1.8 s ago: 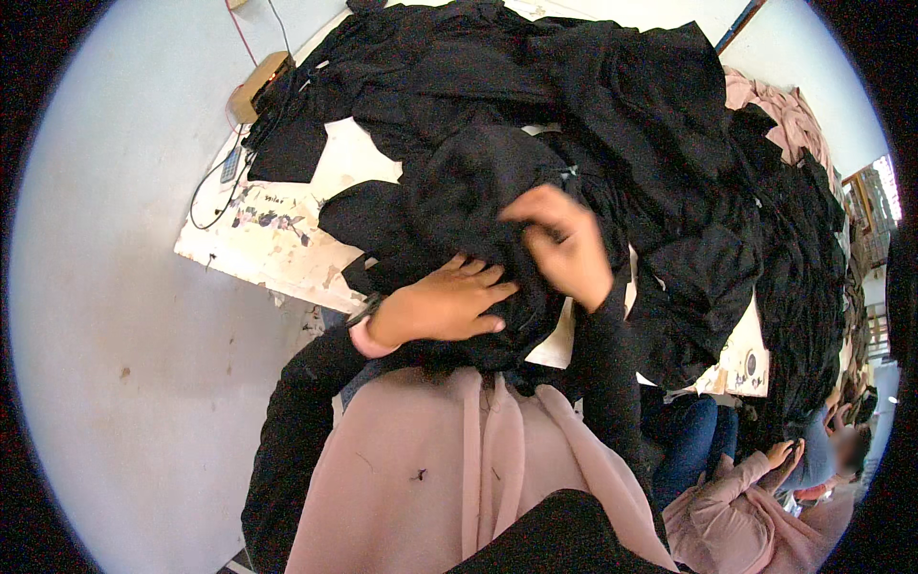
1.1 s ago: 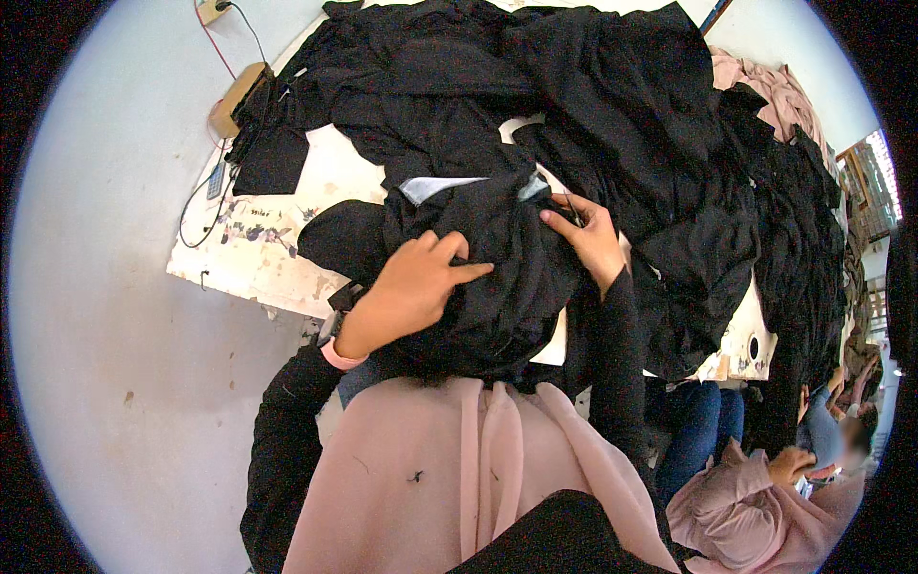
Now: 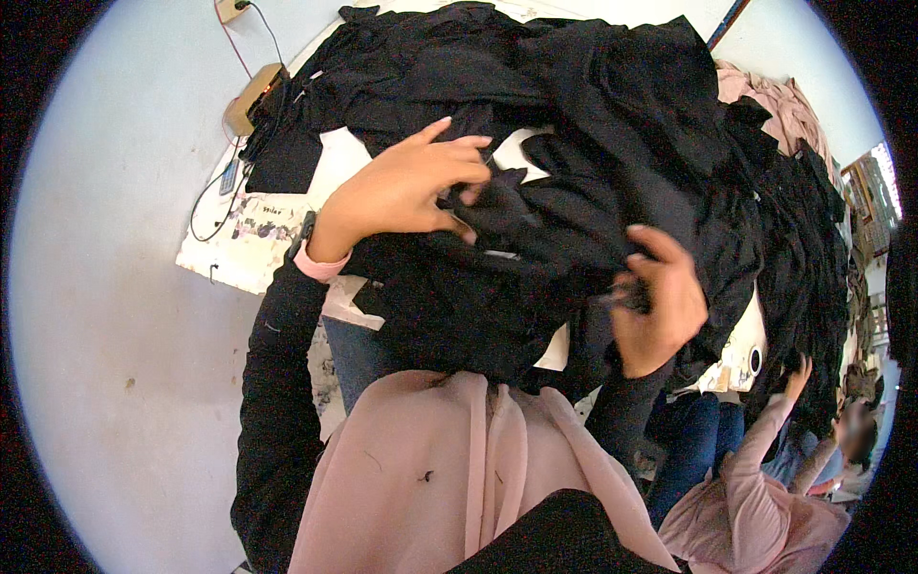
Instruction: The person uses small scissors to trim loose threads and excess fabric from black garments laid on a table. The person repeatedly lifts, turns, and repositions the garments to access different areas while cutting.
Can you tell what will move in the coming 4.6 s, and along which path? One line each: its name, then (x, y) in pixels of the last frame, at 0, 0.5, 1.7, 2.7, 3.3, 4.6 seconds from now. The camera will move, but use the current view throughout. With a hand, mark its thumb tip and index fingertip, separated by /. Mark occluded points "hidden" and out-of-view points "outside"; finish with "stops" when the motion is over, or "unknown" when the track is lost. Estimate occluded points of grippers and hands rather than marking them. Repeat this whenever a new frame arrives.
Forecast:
small black thread scissors: (628, 297) (740, 236) (666, 251) (620, 279) (540, 357) (568, 243)
black buttoned shirt with white label: (495, 265) (520, 277) (458, 257) (454, 250) (454, 264) (447, 285)
left hand: (456, 229)/(467, 189) (244, 104)/(212, 75) (240, 104)/(237, 54) (374, 505)/(472, 428) (462, 366)/(492, 335) (488, 342)/(436, 271)
right hand: (629, 275)/(638, 263) (733, 223)/(750, 214) (673, 234)/(674, 220) (580, 265)/(589, 227) (522, 368)/(527, 338) (538, 235)/(532, 225)

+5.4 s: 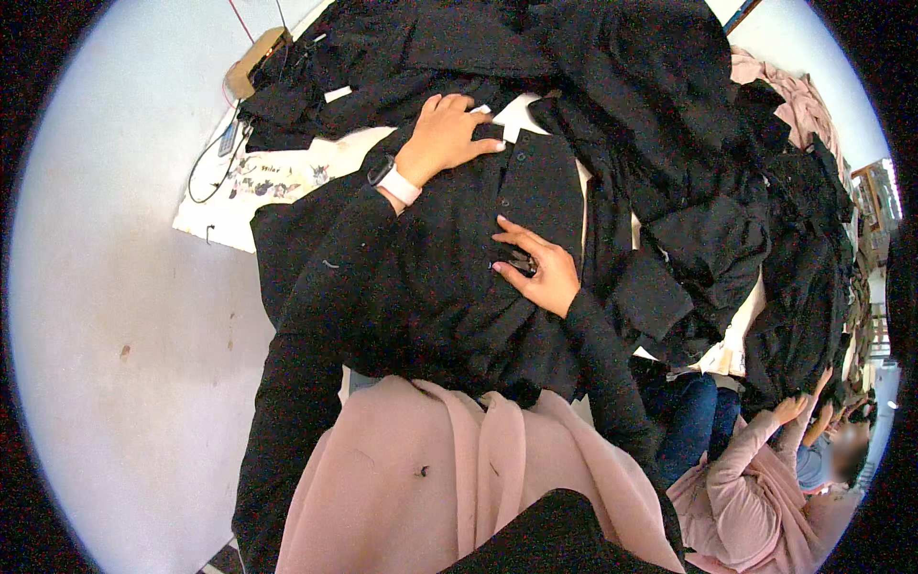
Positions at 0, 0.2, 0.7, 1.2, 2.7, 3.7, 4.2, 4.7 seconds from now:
small black thread scissors: (519, 261) (518, 261) (530, 251) (545, 245) (603, 237) (586, 235) hidden hidden
black buttoned shirt with white label: (438, 273) (443, 267) (439, 272) (449, 273) (491, 304) (488, 302) (497, 289) (589, 438)
black long-sleeved garment: (638, 93) (638, 93) (638, 93) (638, 93) (638, 93) (638, 93) (638, 93) (660, 104)
left hand: (500, 142)/(487, 117) (488, 147)/(467, 139) (484, 156)/(461, 148) (503, 164)/(502, 127) (538, 231)/(524, 120) (531, 227)/(505, 113) (496, 291)/(504, 273) (617, 89)/(612, 77)
right hand: (499, 267)/(499, 238) (500, 266)/(499, 240) (506, 258)/(505, 234) (517, 251)/(524, 224) (566, 244)/(584, 231) (550, 235)/(562, 206) (504, 336)/(537, 263) (637, 506)/(643, 497)

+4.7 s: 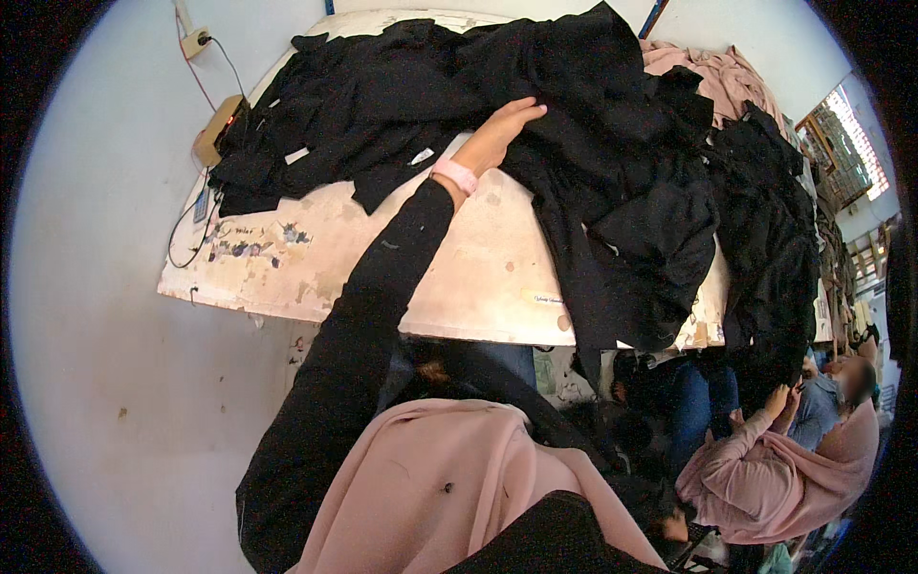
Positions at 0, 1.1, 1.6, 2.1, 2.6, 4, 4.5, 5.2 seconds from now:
small black thread scissors: hidden hidden (588, 301) (565, 264) hidden (498, 297) (514, 320) (437, 261)
black long-sleeved garment: (581, 115) (435, 222) (397, 268) (374, 274) (433, 250) (378, 207) (388, 215) (364, 217)
left hand: (540, 110)/(537, 100) (355, 199)/(334, 164) (275, 220)/(284, 208) (209, 212)/(232, 194) (168, 140)/(196, 141) (361, 255)/(314, 236) (372, 263)/(342, 237) (388, 294)/(370, 253)
right hand: (652, 497)/(657, 487) (507, 197)/(539, 149) (566, 318)/(558, 271) (549, 266)/(549, 250) (743, 178)/(747, 157) (501, 301)/(489, 288) (499, 329)/(493, 311) (403, 256)/(404, 254)

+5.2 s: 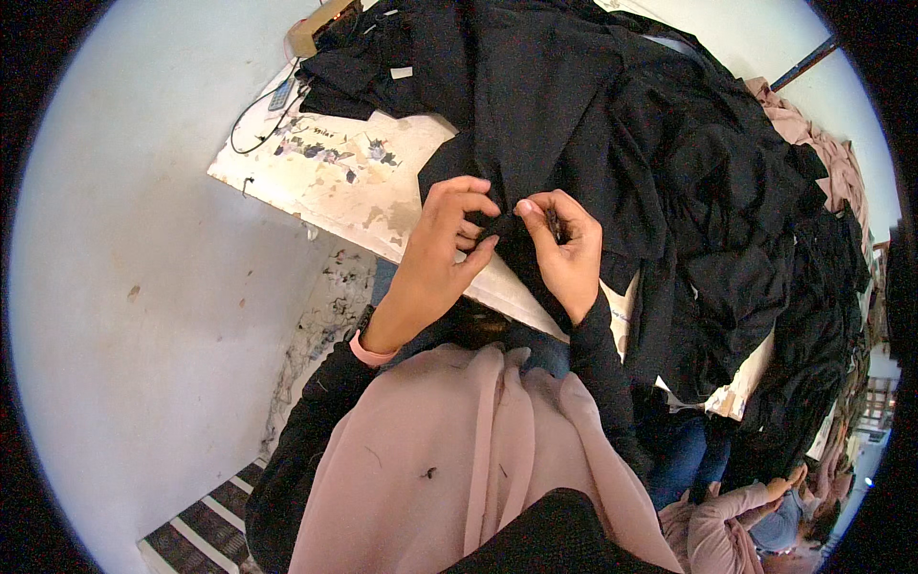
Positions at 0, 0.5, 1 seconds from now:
small black thread scissors: (555, 227) (547, 217) (528, 217)
left hand: (488, 241)/(489, 190) (488, 234)/(502, 171) (488, 240)/(510, 176)
right hand: (521, 206)/(522, 205) (524, 211)/(549, 198) (506, 214)/(528, 207)

